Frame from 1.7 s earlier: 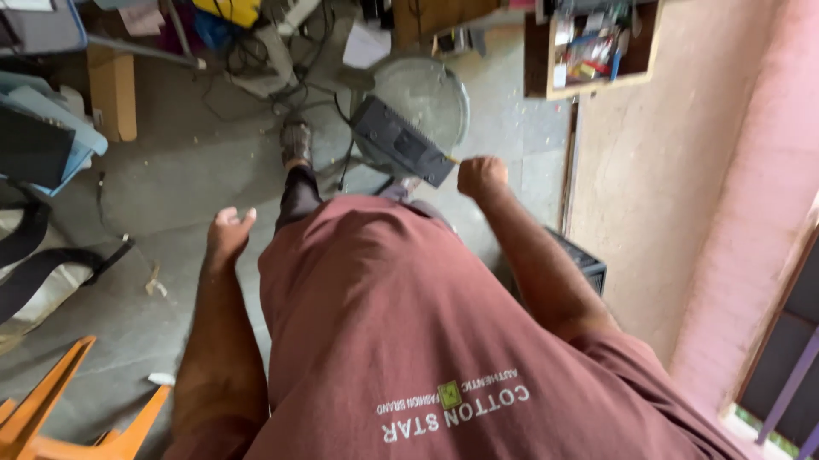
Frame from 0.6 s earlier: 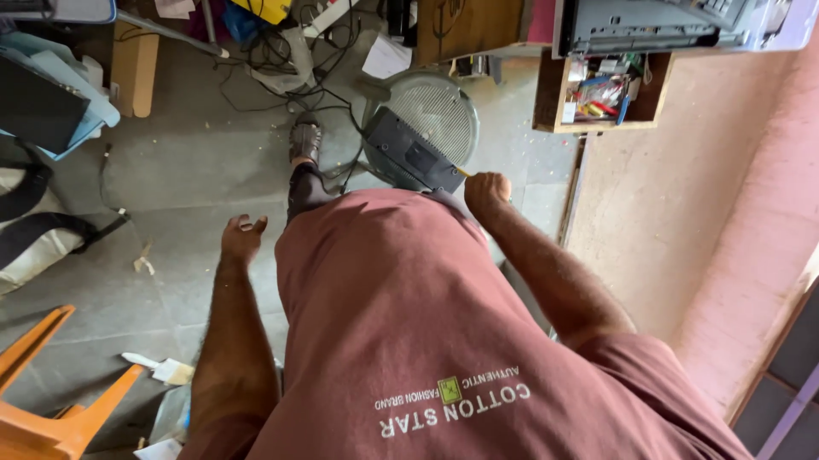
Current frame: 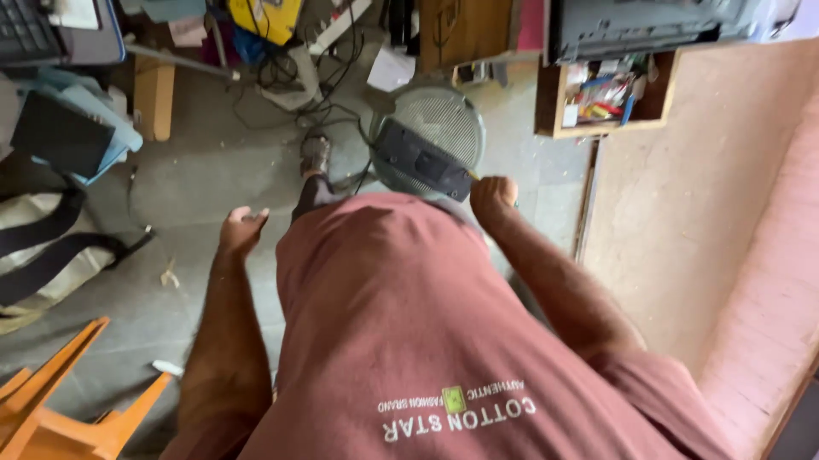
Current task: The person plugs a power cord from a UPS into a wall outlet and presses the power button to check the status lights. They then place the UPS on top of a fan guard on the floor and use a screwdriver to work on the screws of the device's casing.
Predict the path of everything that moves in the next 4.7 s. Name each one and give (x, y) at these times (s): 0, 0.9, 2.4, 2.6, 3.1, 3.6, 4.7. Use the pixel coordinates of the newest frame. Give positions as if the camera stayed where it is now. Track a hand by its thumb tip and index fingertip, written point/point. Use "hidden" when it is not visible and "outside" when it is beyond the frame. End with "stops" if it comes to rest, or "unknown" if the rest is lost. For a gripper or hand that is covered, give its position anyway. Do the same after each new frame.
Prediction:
yellow screwdriver with green handle: (473, 178) (478, 182) (473, 167) (480, 154) (497, 143) (489, 120) (568, 223)
left hand: (264, 210)/(243, 209) (423, 192)/(422, 146) (464, 115)/(469, 128) (479, 92)/(490, 115) (494, 38)/(511, 101) (460, 26)/(498, 71) (317, 206)/(304, 194)
right hand: (484, 196)/(484, 194) (483, 198)/(485, 196) (479, 243)/(496, 211) (482, 243)/(499, 219) (492, 236)/(492, 224) (518, 216)/(496, 191) (641, 229)/(606, 253)

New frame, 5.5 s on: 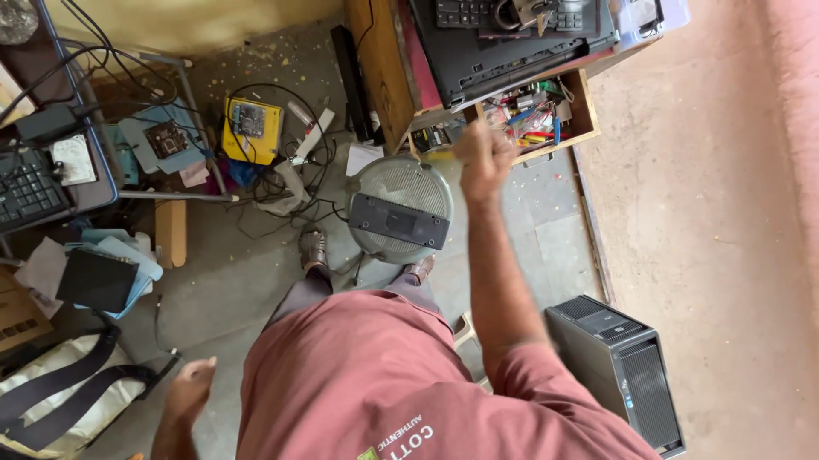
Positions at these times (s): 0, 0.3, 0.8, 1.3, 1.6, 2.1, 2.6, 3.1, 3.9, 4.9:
yellow screwdriver with green handle: (450, 147) (427, 81) (411, 76) (392, 157) (355, 243) (405, 259) (439, 270) (437, 265) (435, 261) (438, 249)
left hand: (217, 353)/(210, 359) (240, 334)/(234, 337) (231, 354)/(227, 360) (240, 289)/(234, 282) (345, 256)/(335, 216) (400, 251)/(400, 244) (313, 255)/(304, 234) (268, 285)/(257, 277) (259, 290)/(248, 285) (274, 285)/(264, 279)
right hand: (483, 124)/(476, 156) (472, 18)/(469, 76) (439, 21)/(443, 72) (469, 126)/(456, 167) (416, 231)/(416, 261) (416, 297)/(424, 274) (448, 287)/(448, 278) (447, 281)/(445, 273) (449, 275)/(445, 268) (450, 263)/(458, 268)

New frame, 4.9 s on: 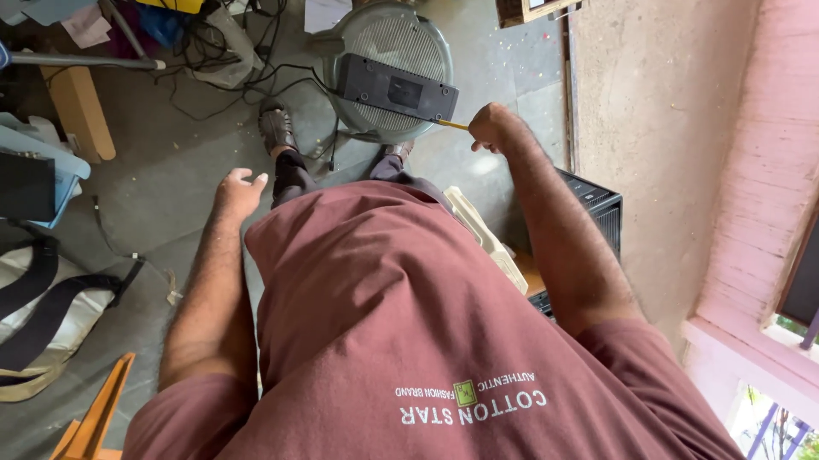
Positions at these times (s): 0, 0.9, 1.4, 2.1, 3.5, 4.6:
yellow screwdriver with green handle: (461, 126) (446, 128) (449, 131) (451, 134) (452, 134) (446, 116)
left hand: (264, 178)/(247, 172) (379, 118)/(394, 62) (389, 121)/(398, 67) (390, 117)/(399, 66) (382, 115)/(399, 68) (379, 116)/(397, 71)
right hand: (476, 143)/(483, 148) (458, 137)/(454, 135) (459, 148)/(462, 151) (463, 152)/(459, 153) (456, 142)/(465, 138) (454, 142)/(457, 122)

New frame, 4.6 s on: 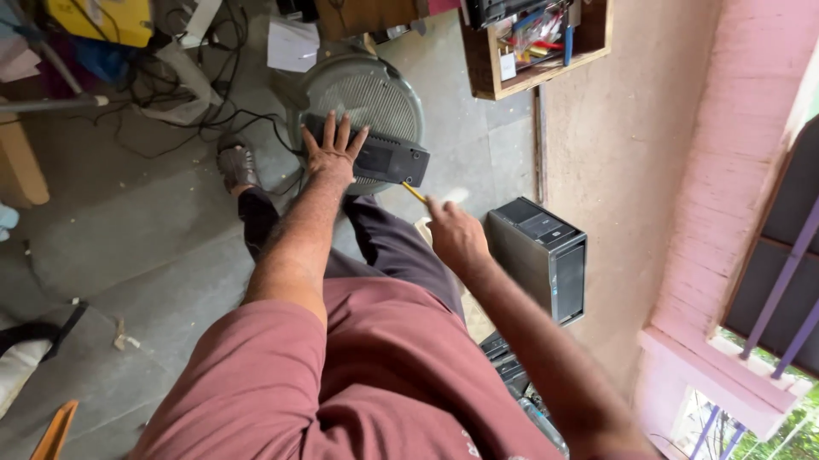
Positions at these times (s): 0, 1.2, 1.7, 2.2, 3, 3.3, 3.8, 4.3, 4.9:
yellow screwdriver with green handle: (420, 197) (438, 182) (435, 193) (438, 185) (426, 192) (426, 203) hidden hidden hidden
left hand: (347, 172)/(366, 125) (165, 250)/(116, 225) (220, 256)/(185, 236) (226, 263)/(186, 248) (217, 247)/(181, 230) (202, 246)/(170, 229) (175, 250)/(144, 231) (173, 245)/(146, 224) (174, 235)/(147, 214)
right hand: (429, 225)/(431, 202) (441, 186)/(444, 181) (427, 197)/(447, 191) (436, 194)/(440, 191) (424, 187)/(437, 195) (418, 213)/(419, 213) (414, 217)/(415, 215) (406, 216)/(416, 231) (414, 216)/(415, 218)

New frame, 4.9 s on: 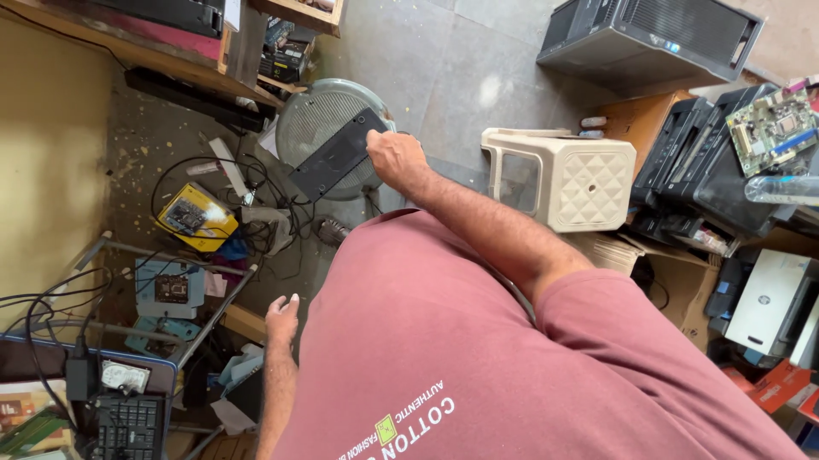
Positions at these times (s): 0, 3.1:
beige plastic stool: (563, 180) (484, 148)
right hand: (380, 149)/(382, 148) (478, 186)/(486, 178)

